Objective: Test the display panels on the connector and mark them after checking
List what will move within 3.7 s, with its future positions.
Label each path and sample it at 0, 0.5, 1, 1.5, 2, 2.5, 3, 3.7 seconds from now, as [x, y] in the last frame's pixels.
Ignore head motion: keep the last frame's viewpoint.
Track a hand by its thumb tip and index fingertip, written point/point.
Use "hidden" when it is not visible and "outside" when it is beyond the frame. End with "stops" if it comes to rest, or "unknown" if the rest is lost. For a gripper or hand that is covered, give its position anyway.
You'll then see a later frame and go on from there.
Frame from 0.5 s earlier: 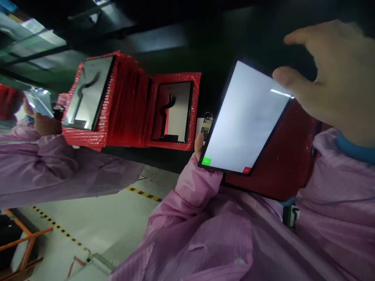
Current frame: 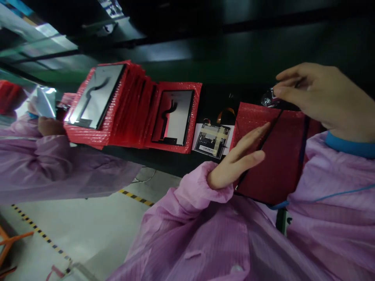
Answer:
black-framed display panel with silver back: [261, 145] [259, 146] [258, 146] [285, 158] [262, 152] stops
left hand: [260, 152]/[270, 131] [219, 156]/[222, 147] [220, 155]/[223, 146] [232, 172]/[237, 156] [230, 169]/[238, 153] [228, 147]/[236, 143] [230, 130]/[228, 137] [232, 131]/[229, 139]
right hand: [272, 91]/[271, 83] [274, 91]/[273, 86] [273, 91]/[274, 84] [329, 109]/[339, 80] [295, 117]/[297, 106] [236, 134]/[242, 141] [238, 139]/[240, 142] [233, 137]/[239, 141]

